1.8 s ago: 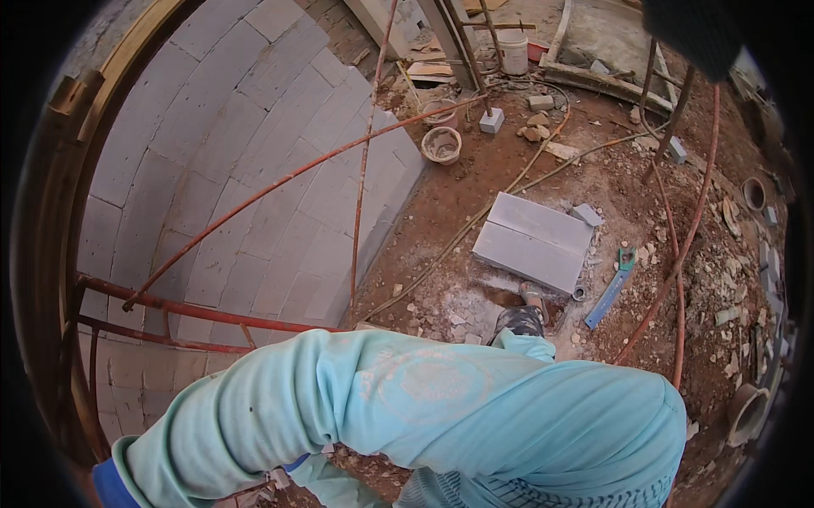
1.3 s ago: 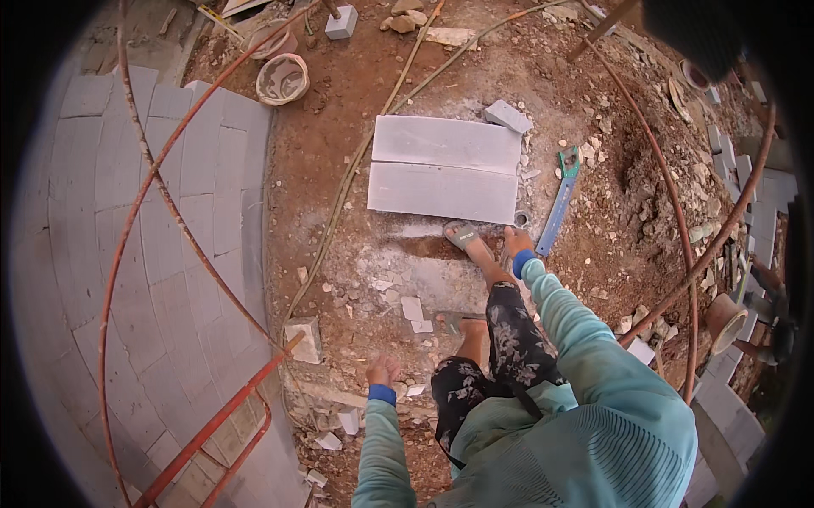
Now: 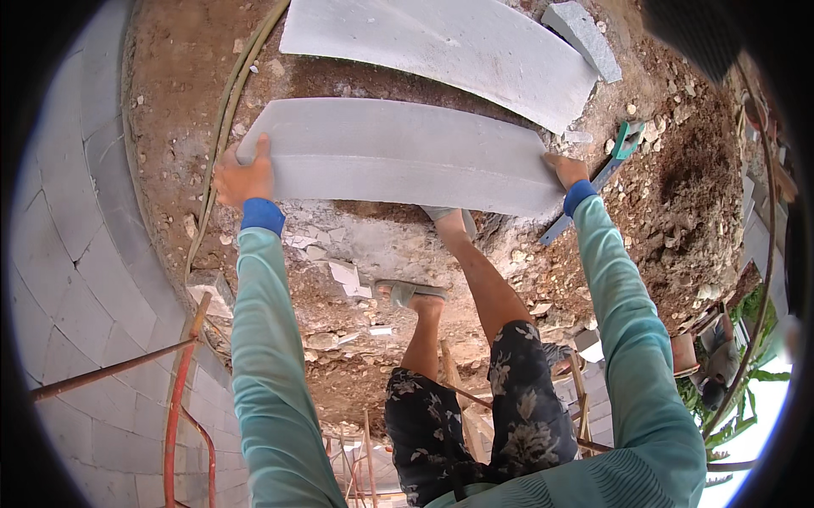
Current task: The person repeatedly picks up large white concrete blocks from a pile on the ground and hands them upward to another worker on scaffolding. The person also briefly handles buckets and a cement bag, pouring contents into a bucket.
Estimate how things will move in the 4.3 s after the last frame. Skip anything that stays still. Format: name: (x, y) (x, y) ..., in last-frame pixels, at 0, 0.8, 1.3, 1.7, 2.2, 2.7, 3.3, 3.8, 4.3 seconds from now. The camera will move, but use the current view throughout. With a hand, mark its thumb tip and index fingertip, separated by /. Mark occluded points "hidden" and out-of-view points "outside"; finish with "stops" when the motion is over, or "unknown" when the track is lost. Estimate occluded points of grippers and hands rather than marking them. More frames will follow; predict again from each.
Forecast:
large white concrete block: (401, 155) (403, 214) outside hidden hidden hidden hidden hidden hidden
left hand: (262, 137)/(235, 153) (260, 208)/(247, 217) outside/(265, 489) outside unknown
right hand: (544, 156)/(551, 161) (569, 210)/(554, 203) (604, 449)/(591, 408) unknown

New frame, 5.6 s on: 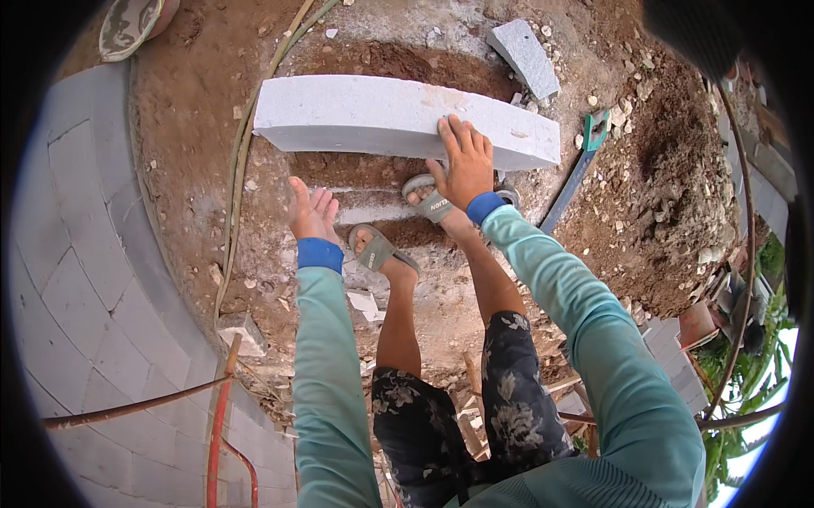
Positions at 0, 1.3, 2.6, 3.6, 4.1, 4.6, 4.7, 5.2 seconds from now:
large white concrete block: (407, 118) (406, 407) hidden hidden hidden hidden hidden hidden
left hand: (295, 179)/(300, 188) (318, 359)/(317, 342) unknown
right hand: (436, 161)/(445, 121) (588, 232)/(550, 228) unknown

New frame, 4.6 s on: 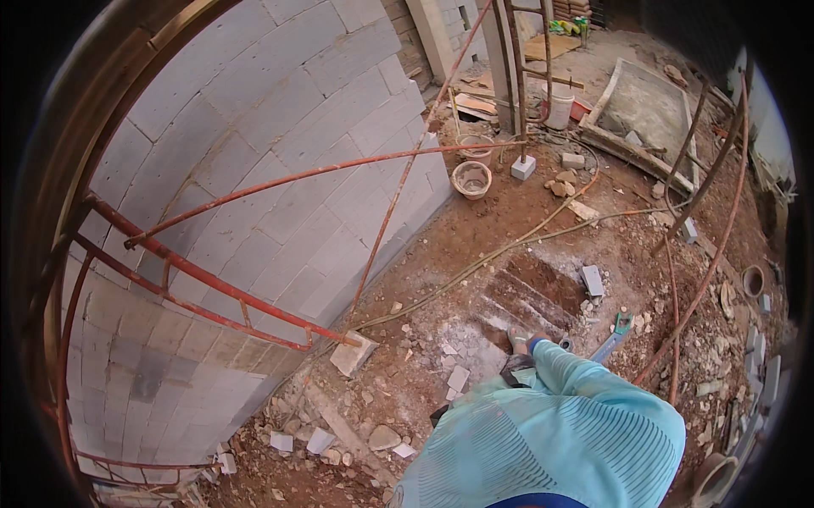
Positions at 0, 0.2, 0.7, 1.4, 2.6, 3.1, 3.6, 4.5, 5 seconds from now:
left hand: (396, 440)/(404, 439) (404, 437)/(412, 439) (400, 352)/(402, 357) (445, 259)/(446, 267) (522, 195)/(523, 203) (537, 143)/(536, 149) (539, 158)/(537, 168) (526, 141)/(527, 147) (493, 148)/(498, 157)
right hand: (518, 345)/(529, 342) (576, 361)/(579, 364) (551, 347)/(554, 346) (560, 317)/(560, 322) (618, 214)/(616, 218) (617, 195)/(616, 199) (610, 148)/(609, 151) (560, 111)/(561, 115) (561, 121)/(565, 125)

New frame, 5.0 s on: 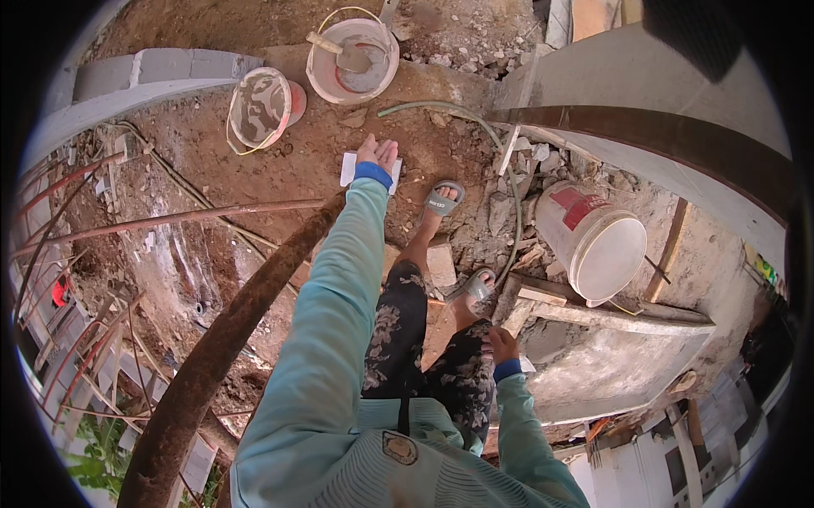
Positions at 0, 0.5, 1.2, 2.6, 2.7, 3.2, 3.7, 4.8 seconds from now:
small pink mortar bucket with trowel: (352, 60) (352, 60) (404, 126) (461, 230) stops
large white bucket with red label: (590, 240) (590, 240) (590, 240) (590, 225) (586, 230) (562, 266) (553, 276) (557, 275)
left hand: (369, 134)/(376, 143) (355, 102)/(356, 113) (397, 154)/(398, 154) (538, 236)/(519, 228) (540, 234)/(519, 226) (506, 278)/(496, 272) (494, 296)/(489, 290) (501, 294)/(499, 289)
right hand: (493, 328)/(488, 330) (503, 336)/(499, 338) (514, 318)/(509, 316) (606, 274)/(608, 267) (611, 273)/(613, 265) (579, 303)/(601, 291) (553, 320)/(575, 303) (549, 316)/(572, 300)

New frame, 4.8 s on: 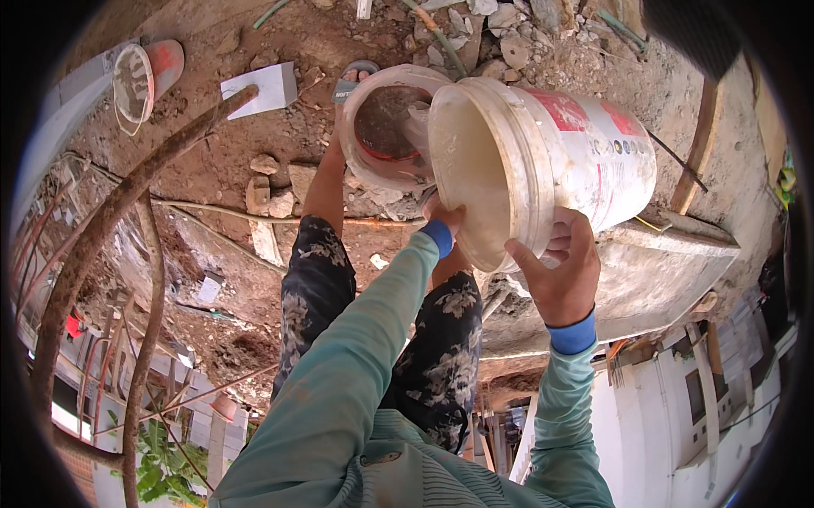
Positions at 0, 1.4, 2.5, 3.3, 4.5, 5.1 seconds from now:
small pink mortar bucket with trowel: (389, 128) (389, 128) (398, 135) (524, 354) (482, 364) (569, 357)
large white bucket with red label: (534, 168) (610, 132) (628, 117) stops
left hand: (462, 205)/(460, 198) (588, 152)/(559, 129) (303, 160)/(303, 160) (413, 239)/(407, 233) (645, 328)/(643, 323) (681, 313)/(680, 309)
right hand: (513, 246)/(556, 213) (640, 183)/(639, 179) (380, 174)/(386, 188) (534, 420)/(521, 418) (495, 408)/(495, 406) (572, 387)/(575, 382)

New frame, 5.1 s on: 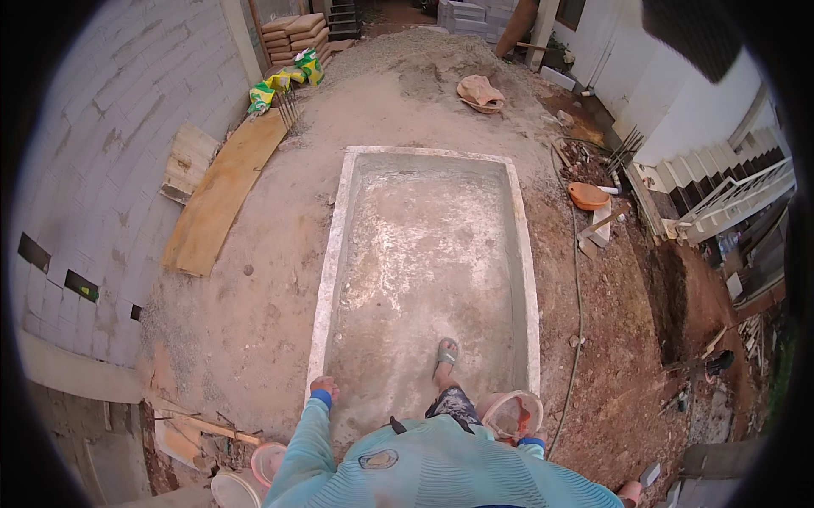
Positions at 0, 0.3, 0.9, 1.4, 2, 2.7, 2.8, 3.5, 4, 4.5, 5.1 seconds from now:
small pink mortar bucket with trowel: (511, 418) (516, 342) (494, 227) (468, 161) (446, 113) (423, 82) (415, 78) (383, 56) (365, 48) (354, 51) (320, 55)
left hand: (323, 381)/(324, 380) (341, 388)/(347, 390) (344, 217)/(346, 221) (350, 170)/(351, 175) (359, 140)/(362, 145) (330, 99)/(331, 102) (330, 92)/(331, 95) (326, 84)/(328, 87) (309, 80)/(311, 82) (308, 80)/(310, 84) (302, 79)/(302, 81)
right hand: (536, 427)/(527, 425) (540, 339)/(531, 340) (513, 233)/(505, 236) (491, 172)/(485, 174) (471, 125)/(465, 126) (442, 83)/(440, 88) (434, 79)/(432, 83) (400, 57)/(397, 59) (383, 44)/(382, 46) (366, 47)/(366, 52) (327, 55)/(330, 57)

